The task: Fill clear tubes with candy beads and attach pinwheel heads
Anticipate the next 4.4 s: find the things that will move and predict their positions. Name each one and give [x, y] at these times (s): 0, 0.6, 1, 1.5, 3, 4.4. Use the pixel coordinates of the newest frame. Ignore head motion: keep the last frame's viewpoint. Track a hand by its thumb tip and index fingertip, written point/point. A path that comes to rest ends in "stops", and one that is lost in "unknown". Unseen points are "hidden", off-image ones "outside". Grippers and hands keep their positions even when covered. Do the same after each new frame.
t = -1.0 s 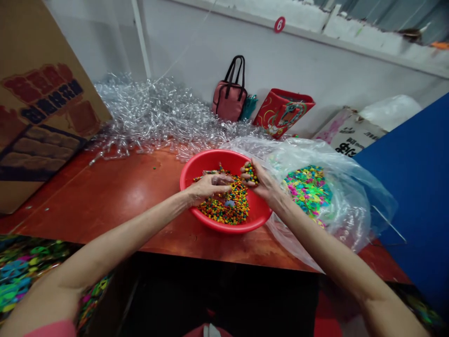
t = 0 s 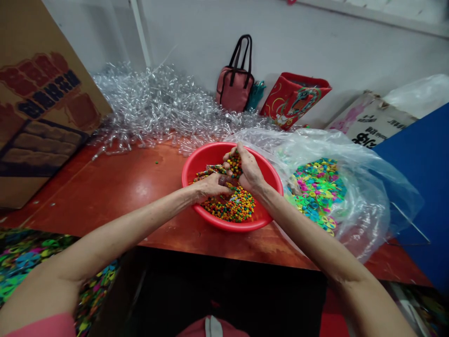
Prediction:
clear candy tube: [226, 181] [224, 180] [224, 177] [225, 175] [224, 168] hidden
left hand: [236, 195]/[235, 189] [235, 195]/[234, 186] [238, 193]/[237, 183] [235, 190]/[238, 180] [213, 154]/[214, 152] [221, 167]/[224, 156]
right hand: [241, 136]/[232, 153] [234, 143]/[228, 161] [237, 145]/[226, 165] [234, 167]/[233, 166] [224, 175]/[225, 173] [222, 174]/[224, 174]

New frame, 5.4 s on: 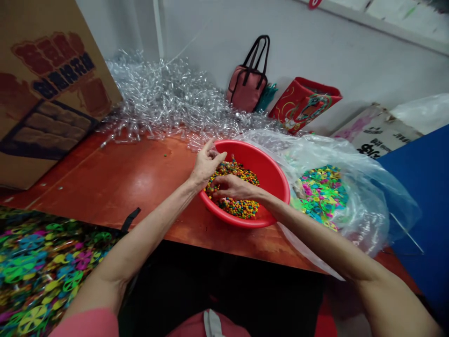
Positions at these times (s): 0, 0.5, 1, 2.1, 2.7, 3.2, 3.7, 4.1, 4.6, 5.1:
clear candy tube: [212, 154] [215, 152] [218, 153] [232, 170] [231, 171] [231, 170] [230, 169] [229, 168] [229, 164] [216, 158]
left hand: [224, 154]/[218, 137] [226, 156]/[221, 138] [228, 153]/[229, 147] [240, 184]/[241, 179] [239, 186]/[240, 182] [238, 185]/[240, 181] [239, 183]/[240, 179] [238, 181]/[242, 174] [242, 171]/[236, 165] [222, 161]/[225, 154]
right hand: [215, 196]/[213, 194] [239, 168]/[240, 165] [245, 179]/[248, 180] [253, 132]/[248, 149] [253, 135]/[242, 151] [253, 135]/[241, 149] [252, 134]/[238, 150] [246, 142]/[239, 160] [238, 174]/[235, 166] [228, 186]/[228, 187]

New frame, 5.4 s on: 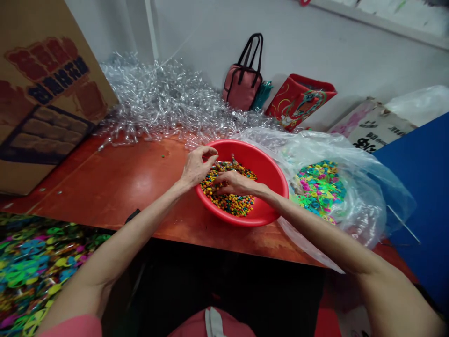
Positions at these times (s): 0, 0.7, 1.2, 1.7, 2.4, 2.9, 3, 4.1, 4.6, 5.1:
clear candy tube: [209, 156] [205, 155] [202, 154] [201, 154] [227, 178] [220, 176] [237, 185] [224, 275] [231, 318] [224, 310]
left hand: [214, 156]/[217, 155] [211, 154]/[215, 154] [209, 153]/[213, 153] [209, 153]/[212, 153] [248, 184]/[244, 170] [237, 183]/[229, 165] [251, 196]/[243, 169] [233, 286]/[222, 250] [240, 335]/[226, 282] [238, 332]/[217, 271]
right hand: [218, 191]/[215, 192] [219, 200]/[217, 204] [218, 193]/[215, 196] [241, 191]/[237, 184] [247, 202]/[245, 201] [248, 189]/[247, 186] [252, 191]/[251, 185] [316, 216]/[313, 213] [329, 222]/[322, 215] [309, 226]/[305, 223]

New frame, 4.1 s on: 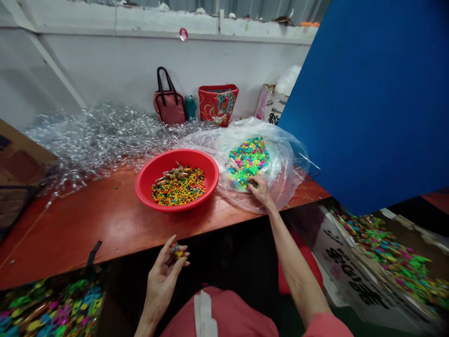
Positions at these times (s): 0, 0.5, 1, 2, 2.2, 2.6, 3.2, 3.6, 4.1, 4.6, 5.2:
clear candy tube: [177, 253] [182, 276] [169, 270] [178, 256] [184, 251] [190, 254] [201, 245] [205, 249] [198, 256] [195, 247] [195, 256]
yellow pinwheel head with blue cap: hidden hidden hidden hidden hidden hidden hidden [245, 195] [206, 224] stops
left hand: [184, 256]/[175, 237] [188, 282]/[177, 255] [176, 276]/[163, 249] [184, 257]/[173, 237] [189, 252]/[180, 233] [194, 256]/[189, 237] [203, 247]/[199, 231] [206, 245]/[209, 233] [198, 246]/[212, 241] [196, 242]/[203, 237] [191, 248]/[206, 247]
right hand: [250, 183]/[249, 182] [259, 183]/[256, 180] [247, 192]/[245, 191] [248, 187]/[248, 190] [249, 187]/[248, 191] [254, 184]/[251, 187] [250, 193]/[247, 194] [240, 196]/[243, 194] [202, 229]/[204, 230] [198, 232]/[196, 231] [200, 235]/[200, 235]

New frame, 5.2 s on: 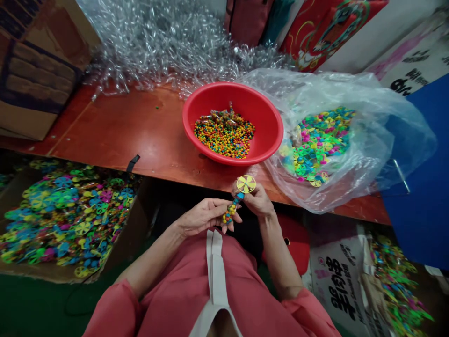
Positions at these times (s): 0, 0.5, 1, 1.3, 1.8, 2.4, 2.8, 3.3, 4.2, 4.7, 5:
clear candy tube: [229, 213] [231, 207] [227, 212] [227, 200] [228, 196] [225, 192] [219, 193] [217, 213] [133, 122] stops
yellow pinwheel head with blue cap: [246, 185] [248, 186] [243, 186] [241, 188] [242, 179] [239, 158] [236, 164] [225, 191] [147, 110] stops
green pinwheel head with blue cap: hidden hidden hidden hidden hidden hidden hidden hidden hidden [325, 150] [315, 142]
left hand: [231, 206]/[241, 210] [235, 217]/[235, 201] [230, 205]/[237, 207] [231, 204]/[230, 194] [233, 204]/[230, 191] [225, 188]/[234, 184] [225, 196]/[229, 187] [224, 205]/[229, 209] [218, 104]/[210, 94] [246, 118]/[237, 116] [244, 104]/[235, 106]
right hand: [240, 196]/[235, 194] [243, 196]/[238, 196] [239, 197]/[233, 195] [235, 193]/[232, 193] [236, 184]/[229, 182] [238, 169]/[230, 172] [229, 177]/[224, 177] [221, 197]/[218, 196] [299, 149]/[300, 146] [336, 143]/[325, 147] [318, 138]/[316, 140]

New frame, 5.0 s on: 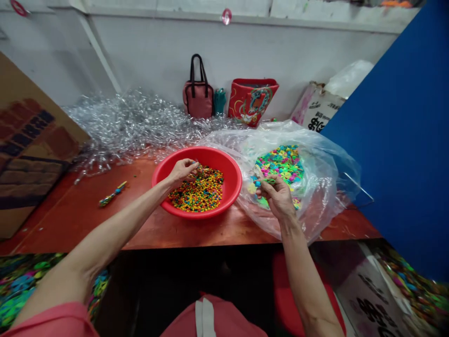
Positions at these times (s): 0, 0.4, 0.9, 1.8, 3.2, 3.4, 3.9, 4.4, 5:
clear candy tube: [194, 169] [196, 205] [200, 231] [206, 237] [204, 260] [195, 251] [141, 233] [108, 202] [108, 202]
green pinwheel head with blue cap: [262, 183] [232, 184] [222, 203] [223, 209] [206, 238] [204, 236] [150, 216] [121, 189] [121, 189]
left hand: [202, 164]/[196, 166] [194, 195]/[203, 193] [203, 222]/[206, 233] [206, 231]/[212, 235] [205, 259]/[211, 257] [206, 253]/[210, 250] [152, 230]/[151, 225] [190, 174]/[191, 166] [218, 174]/[215, 172]
right hand: [261, 182]/[264, 181] [222, 185]/[225, 182] [209, 211]/[207, 210] [207, 226]/[203, 203] [198, 257]/[195, 223] [196, 254]/[197, 223] [267, 190]/[267, 187] [283, 190]/[285, 191] [270, 202]/[272, 203]

